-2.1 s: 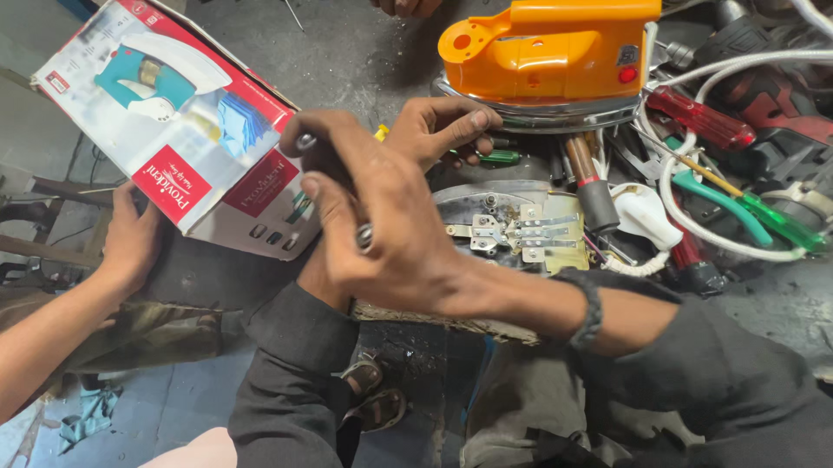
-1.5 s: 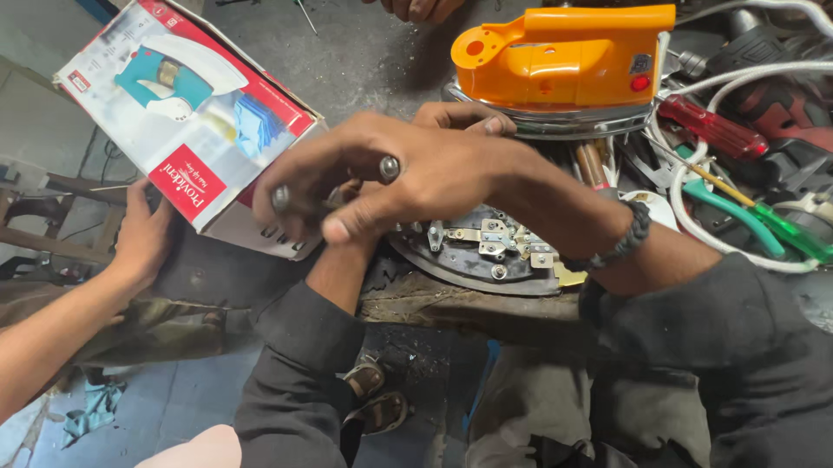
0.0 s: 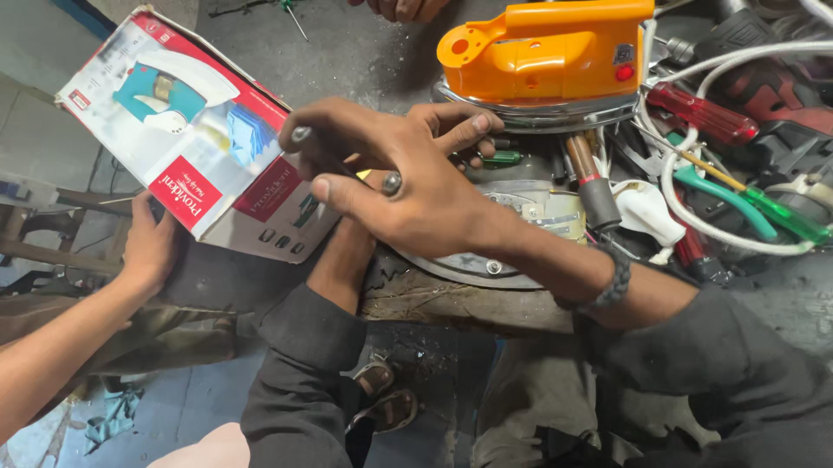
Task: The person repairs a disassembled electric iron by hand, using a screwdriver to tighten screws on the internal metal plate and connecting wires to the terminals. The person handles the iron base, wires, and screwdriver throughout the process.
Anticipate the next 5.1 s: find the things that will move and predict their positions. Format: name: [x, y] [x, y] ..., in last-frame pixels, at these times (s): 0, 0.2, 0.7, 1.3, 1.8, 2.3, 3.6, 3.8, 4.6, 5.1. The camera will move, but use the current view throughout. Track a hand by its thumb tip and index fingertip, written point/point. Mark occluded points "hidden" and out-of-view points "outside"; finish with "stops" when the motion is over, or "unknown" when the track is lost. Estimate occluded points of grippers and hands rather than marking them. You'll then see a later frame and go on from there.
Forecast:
brown-handled cutting pliers: [344, 161] [316, 191] [317, 200] [330, 169] [336, 170] [338, 183] [321, 204] [329, 191] [331, 188] [382, 170]
right hand: [322, 196]/[295, 141] [304, 233]/[260, 177] [332, 241]/[267, 216] [300, 207]/[285, 172] [307, 196]/[295, 147] [314, 198]/[302, 143] [355, 219]/[259, 184] [367, 214]/[264, 179] [316, 214]/[293, 182] [357, 191]/[350, 137]

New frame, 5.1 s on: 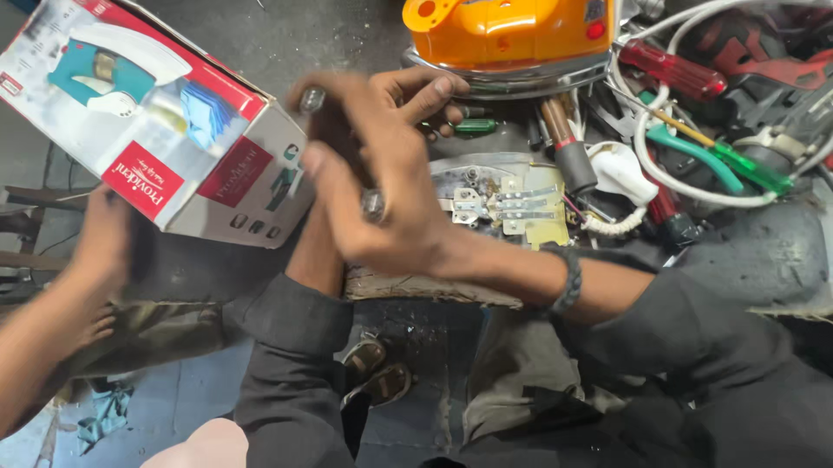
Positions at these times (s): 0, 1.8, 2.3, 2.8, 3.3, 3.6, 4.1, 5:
brown-handled cutting pliers: [341, 146] [529, 102] [700, 106] [666, 152] stops
left hand: [452, 87]/[468, 87] [420, 76]/[441, 87] [442, 85]/[462, 95] [441, 93]/[458, 100] [446, 105]/[459, 110] [446, 106]/[458, 109] [452, 96]/[465, 100] [485, 185]/[496, 158]
right hand: [315, 169]/[301, 110] outside outside/[815, 66] [646, 397]/[649, 364] outside/[627, 444] [640, 447]/[606, 419] [593, 402]/[573, 386] [611, 276]/[634, 249]

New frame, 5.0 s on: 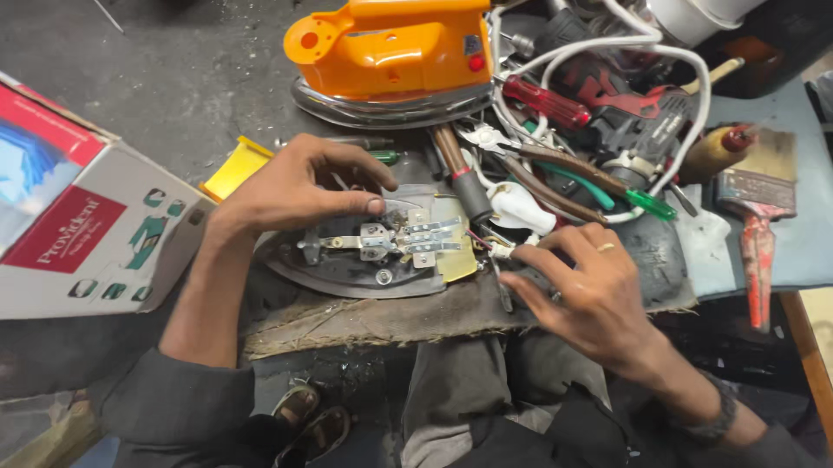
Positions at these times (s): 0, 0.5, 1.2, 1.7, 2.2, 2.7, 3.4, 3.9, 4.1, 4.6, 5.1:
iron soleplate with terminals: [372, 244] [372, 244] [372, 244] [372, 244] [371, 254] [369, 256] [370, 251] [364, 249] [356, 244] [344, 244] [343, 242]
tiny metal screw: hidden hidden hidden hidden [492, 262] [466, 233] [476, 309] [460, 343] [443, 352] [413, 356] [410, 337]
left hand: [378, 210]/[387, 183] [385, 209]/[392, 175] [382, 195]/[398, 179] [375, 195]/[393, 182] [377, 234]/[391, 208] [386, 235]/[392, 211] [394, 224]/[405, 186] [382, 210]/[390, 181] [384, 204]/[391, 176] [380, 198]/[391, 178] [380, 192]/[398, 183]
right hand: [506, 284]/[520, 256] [502, 272]/[507, 259] [486, 283]/[487, 265] [488, 288]/[485, 262] [504, 275]/[500, 254] [485, 242]/[470, 223] [482, 318]/[479, 296] [466, 351]/[461, 335] [451, 361]/[445, 347] [419, 368]/[417, 354] [418, 351]/[417, 333]

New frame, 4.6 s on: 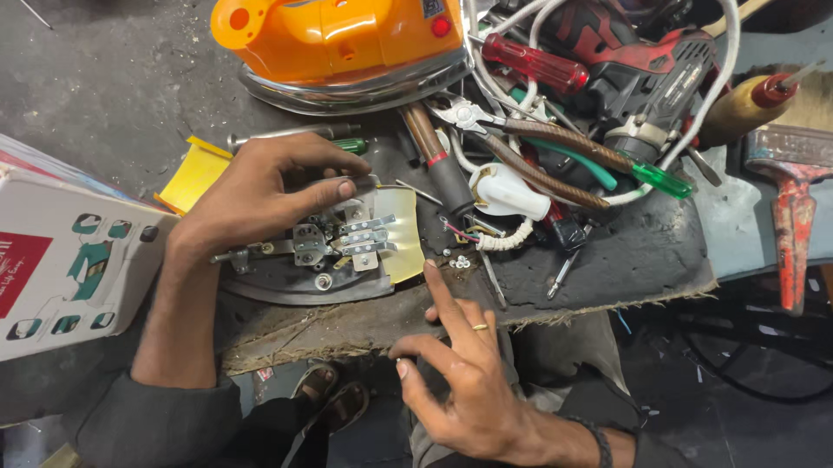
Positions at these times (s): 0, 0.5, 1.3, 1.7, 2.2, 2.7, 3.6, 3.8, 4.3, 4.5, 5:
iron soleplate with terminals: [312, 247] [309, 246] [310, 252] [303, 260] [297, 256] stops
tiny metal screw: [397, 360] [393, 339] [415, 329] hidden hidden hidden hidden hidden hidden hidden hidden
left hand: [348, 192]/[360, 165] [346, 186]/[368, 171] [336, 187]/[350, 167] [324, 231]/[337, 206] [308, 217]/[318, 198] [312, 211]/[317, 191] [302, 212]/[308, 202] [303, 214]/[306, 201] [306, 208]/[306, 196] [306, 205]/[306, 195] [307, 206]/[302, 191]
right hand: [405, 372]/[402, 358] [403, 354]/[400, 335] [422, 338]/[419, 321] [444, 300]/[429, 275] [359, 205]/[341, 191] [336, 207]/[322, 193] [345, 207]/[334, 199] [339, 213]/[325, 203] [355, 220]/[328, 207] [356, 223]/[326, 207] [358, 221]/[319, 205]

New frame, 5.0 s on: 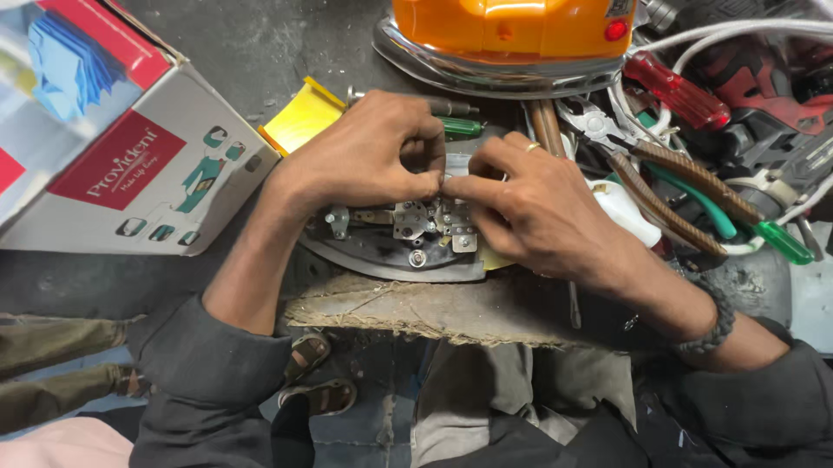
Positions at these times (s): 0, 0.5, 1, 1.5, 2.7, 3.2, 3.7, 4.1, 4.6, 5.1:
left hand: [433, 180]/[427, 162] [435, 180]/[423, 151] [434, 190]/[427, 173] [457, 192]/[447, 169] [452, 202]/[438, 174] [444, 192]/[430, 170] [451, 192]/[442, 162] [443, 192]/[431, 175] [432, 202]/[431, 183] [432, 201]/[433, 184]
right hand: [476, 209]/[445, 183] [477, 213]/[450, 189] [488, 200]/[467, 178] [492, 192]/[474, 168] [493, 183]/[474, 159] [493, 177]/[481, 160] [487, 187]/[475, 170] [477, 207]/[469, 190] [487, 212]/[474, 196] [485, 191]/[477, 177]

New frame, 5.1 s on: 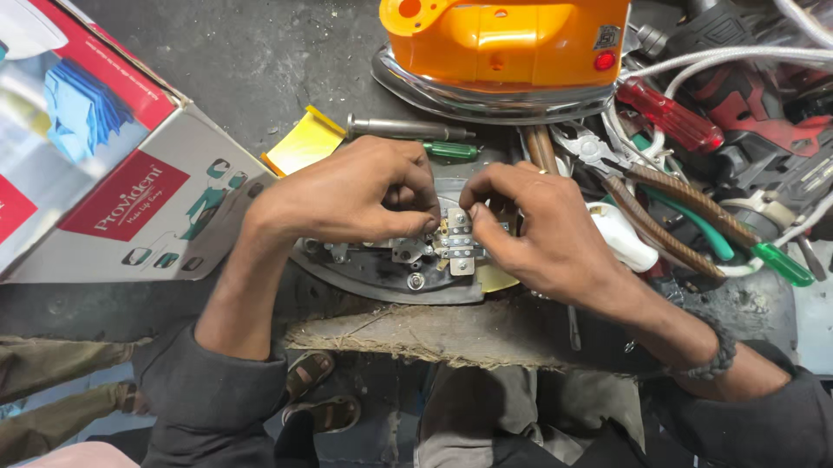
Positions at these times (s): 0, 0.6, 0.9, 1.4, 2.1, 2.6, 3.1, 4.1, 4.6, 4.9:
red screwdriver with black cap: [671, 284] [671, 284] [671, 284] [671, 284] [671, 284] [671, 284] [671, 284] [671, 284] [688, 299] [773, 312]
left hand: [425, 224]/[427, 207] [435, 222]/[433, 199] [426, 222]/[421, 200] [425, 229]/[424, 205] [425, 232]/[416, 209] [425, 232]/[419, 210] [439, 209]/[439, 193] [453, 187]/[457, 166] stops
right hand: [477, 215]/[470, 200] [474, 234]/[455, 213] [478, 236]/[456, 216] [475, 233]/[459, 212] [457, 233]/[445, 210] [463, 230]/[451, 210] [519, 256]/[508, 230] [691, 328]/[721, 310] [682, 326]/[726, 306] [760, 341]/[800, 320]

